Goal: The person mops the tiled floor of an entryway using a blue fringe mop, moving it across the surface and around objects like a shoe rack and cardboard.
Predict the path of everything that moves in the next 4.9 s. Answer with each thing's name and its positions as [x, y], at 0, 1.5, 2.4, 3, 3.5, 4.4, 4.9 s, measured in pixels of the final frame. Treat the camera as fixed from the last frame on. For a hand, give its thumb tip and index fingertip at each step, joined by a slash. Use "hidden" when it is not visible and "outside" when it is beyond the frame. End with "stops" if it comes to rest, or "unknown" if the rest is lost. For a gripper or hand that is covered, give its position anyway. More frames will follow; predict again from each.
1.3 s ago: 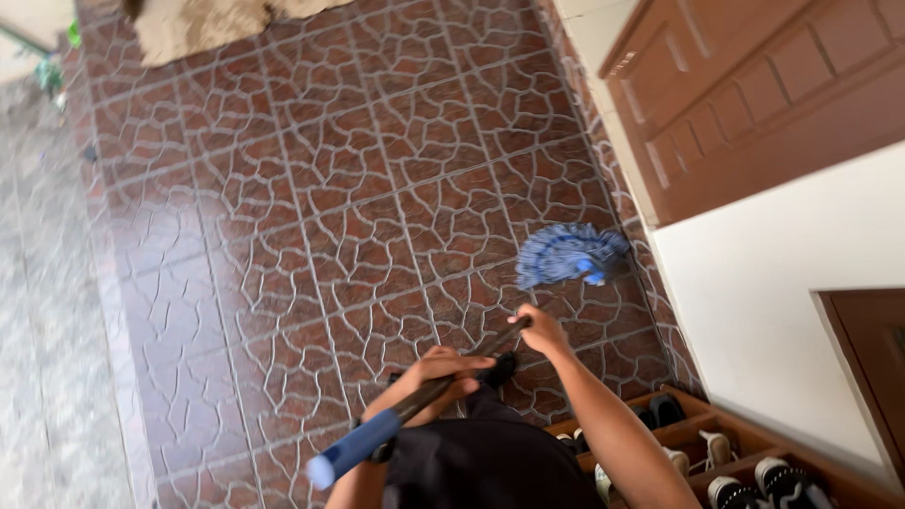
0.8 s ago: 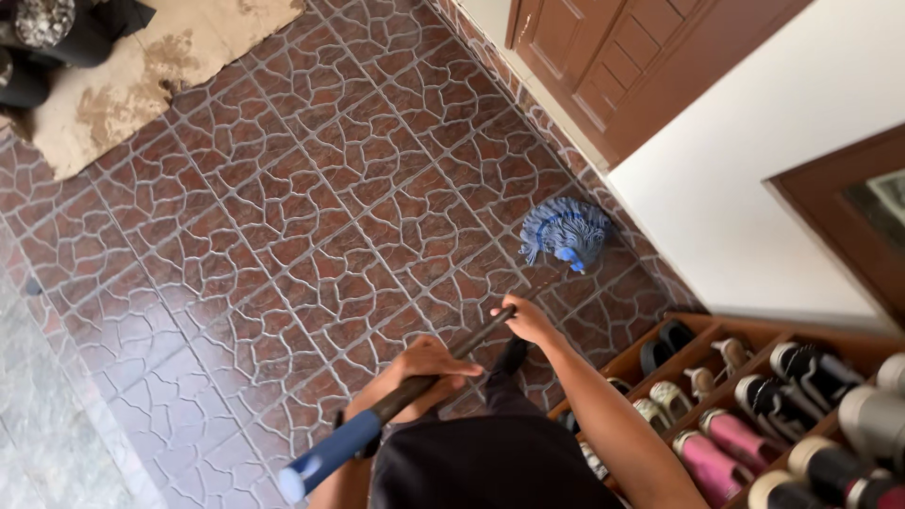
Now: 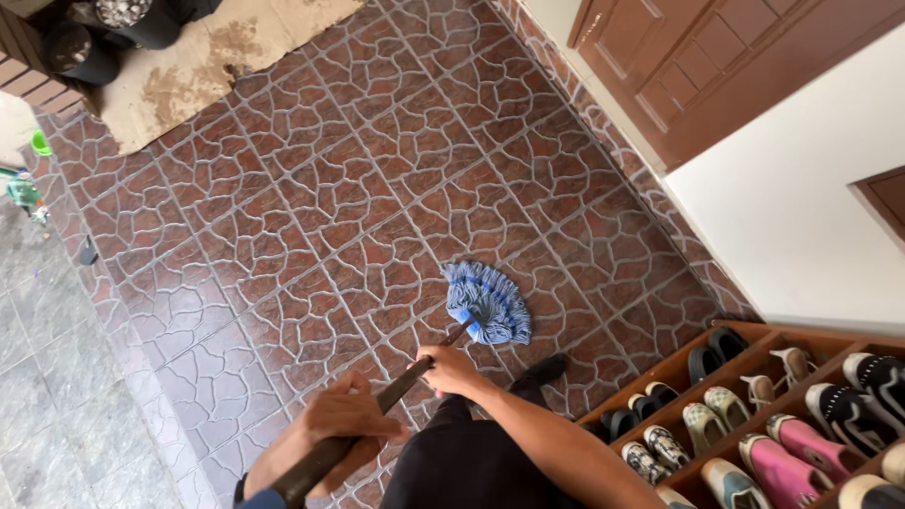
blue fringe mop: [421, 366] [459, 244] [604, 304] [531, 310] [518, 321] [519, 272] [468, 325]
left hand: [384, 441]/[399, 436] [392, 216]/[415, 209] [558, 356]/[584, 357] [502, 315]/[497, 309] [505, 321]/[519, 330] [477, 254]/[504, 252] [406, 324]/[428, 332]
right hand: [411, 366]/[420, 373] [442, 253]/[448, 266] [585, 291]/[593, 297] [511, 301]/[512, 312] [501, 317]/[505, 318] [506, 265]/[508, 275] [462, 314]/[467, 319]

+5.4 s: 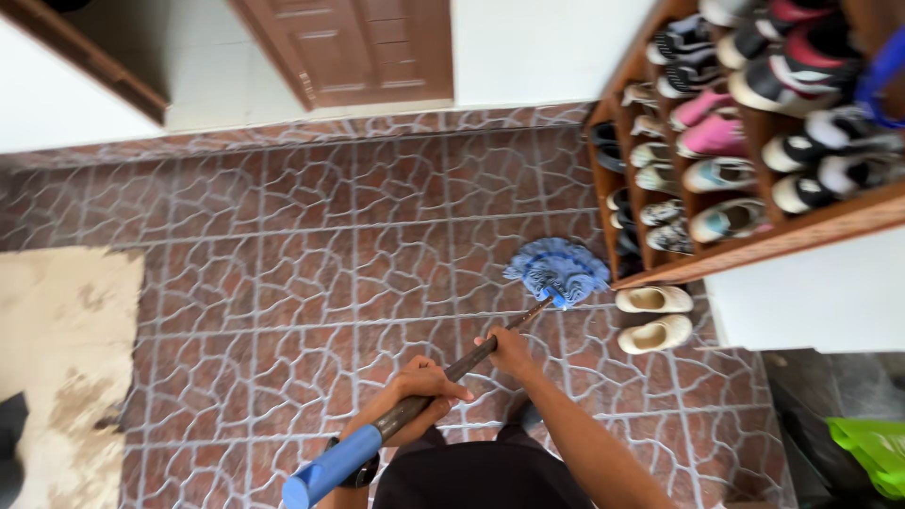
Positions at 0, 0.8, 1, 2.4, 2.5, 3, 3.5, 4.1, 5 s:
blue fringe mop: [486, 346] [346, 405] [391, 406] [303, 435] [274, 456] [297, 482] [441, 388] [453, 379] [248, 438]
left hand: [451, 405]/[466, 399] outside outside outside outside outside [422, 501]/[428, 492] [411, 450]/[419, 444] outside
right hand: [475, 342]/[491, 344] [349, 392]/[366, 386] [390, 389]/[403, 384] [326, 415]/[345, 410] [293, 434]/[313, 433] [316, 463]/[331, 454] [444, 372]/[451, 371] [457, 362]/[467, 360] [277, 417]/[294, 411]

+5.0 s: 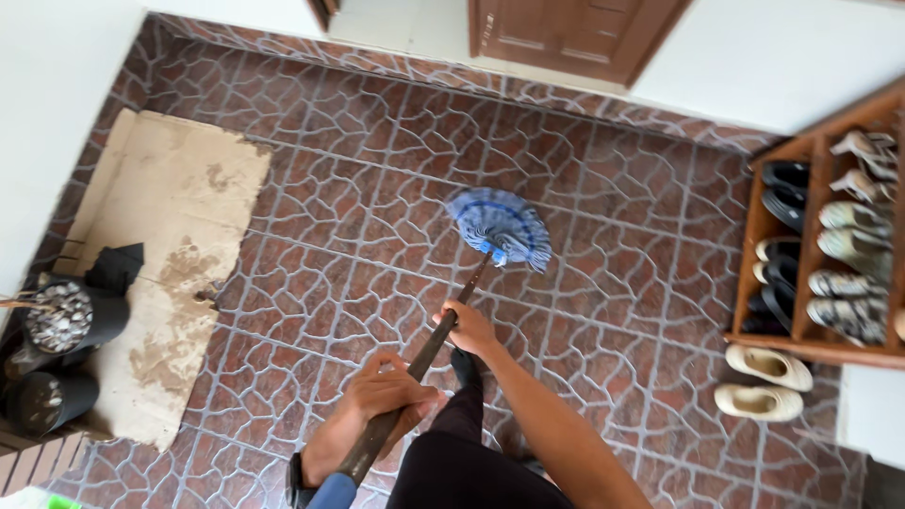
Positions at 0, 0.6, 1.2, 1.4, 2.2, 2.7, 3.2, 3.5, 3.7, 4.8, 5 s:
blue fringe mop: [445, 324] [631, 389] [650, 423] [631, 377] [582, 364] outside outside [537, 435] [526, 392] outside outside
left hand: [434, 408]/[438, 403] [643, 477]/[648, 474] [655, 433]/[665, 436] [629, 384]/[641, 388] [555, 396]/[578, 394] outside outside [485, 491]/[487, 493] [462, 447]/[469, 453] outside outside
right hand: [435, 318]/[447, 318] [595, 366]/[600, 366] [615, 400]/[619, 409] [602, 361]/[606, 368] [547, 353]/[558, 344] [572, 498]/[581, 487] [540, 476]/[543, 485] [529, 403]/[537, 410] [520, 360]/[529, 361] outside outside

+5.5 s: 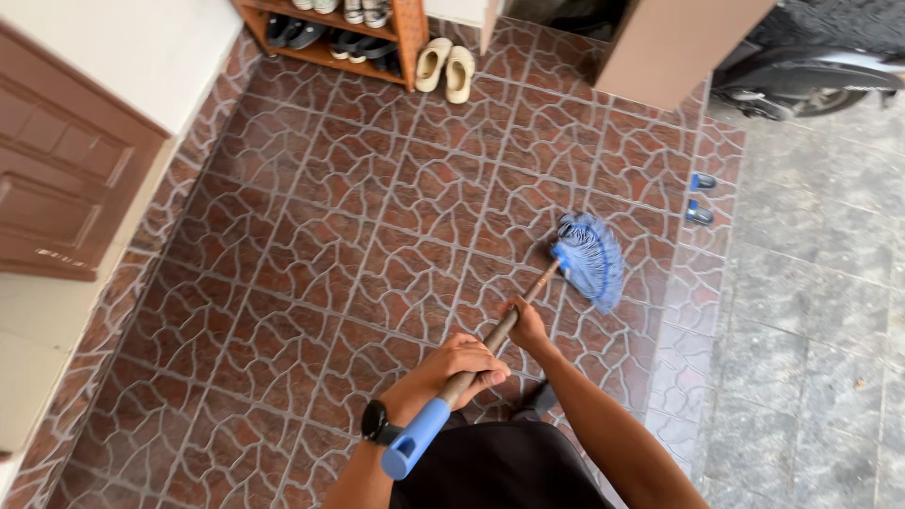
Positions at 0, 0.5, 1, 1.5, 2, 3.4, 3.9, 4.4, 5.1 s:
blue fringe mop: [508, 321] [388, 340] [485, 382] [601, 400] [530, 415] [546, 479] outside outside outside
left hand: [504, 381]/[504, 378] [408, 432]/[408, 418] [523, 482]/[527, 472] outside/[632, 501] [521, 507]/[523, 499] outside outside outside outside
right hand: [502, 313]/[503, 306] [381, 335]/[389, 329] [469, 371]/[466, 360] [579, 378]/[584, 370] [515, 389]/[525, 387] [536, 444]/[534, 432] [543, 487]/[546, 476] [390, 475]/[389, 464] outside

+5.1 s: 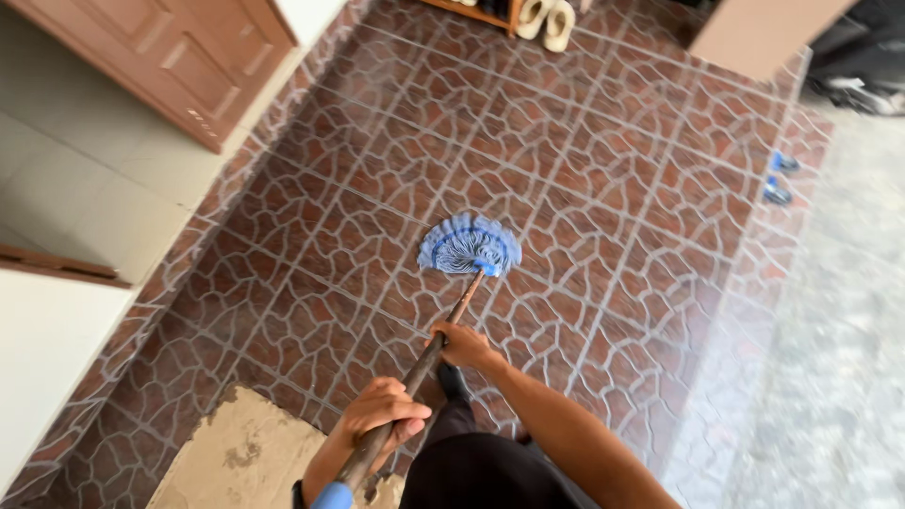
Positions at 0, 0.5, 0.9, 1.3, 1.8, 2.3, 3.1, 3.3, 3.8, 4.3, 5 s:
blue fringe mop: [436, 344] [584, 397] [580, 438] [449, 385] [325, 395] [483, 437] [542, 499] [475, 485] [299, 449] outside outside
left hand: [425, 424]/[425, 413] [584, 485]/[583, 477] [555, 508]/[560, 503] [405, 464]/[410, 457] [291, 497]/[291, 479] outside outside outside outside outside outside
right hand: [426, 346]/[433, 338] [577, 385]/[574, 373] [573, 418]/[575, 407] [454, 368]/[461, 364] [341, 382]/[344, 377] [478, 419]/[482, 406] [534, 458]/[542, 457] [478, 444]/[484, 436] [320, 414]/[331, 405] [362, 493]/[375, 487] outside

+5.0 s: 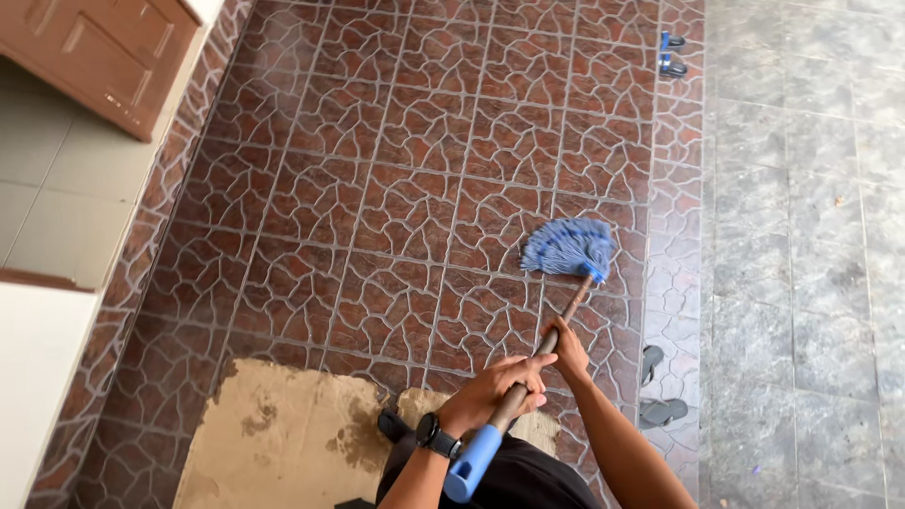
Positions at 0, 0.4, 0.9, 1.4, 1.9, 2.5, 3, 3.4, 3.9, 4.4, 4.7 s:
blue fringe mop: [550, 339] [487, 372] [310, 345] [277, 385] [451, 380] [435, 421] [245, 439] [260, 454] [413, 355] [459, 336] [492, 395]
left hand: [541, 403]/[552, 360] [449, 435]/[464, 430] [244, 414]/[256, 413] [169, 483]/[183, 459] [394, 454]/[395, 448] outside/[379, 504] outside outside [336, 430]/[341, 424] [383, 338]/[390, 334] [433, 374]/[438, 374]
right hand: [543, 336]/[548, 326] [486, 354]/[497, 352] [327, 332]/[334, 326] [299, 388]/[299, 378] [464, 370]/[460, 365] [443, 400]/[451, 400] [271, 421]/[280, 419] [287, 449]/[288, 436] [419, 357]/[421, 350] [454, 338]/[466, 342] [497, 396]/[500, 405]

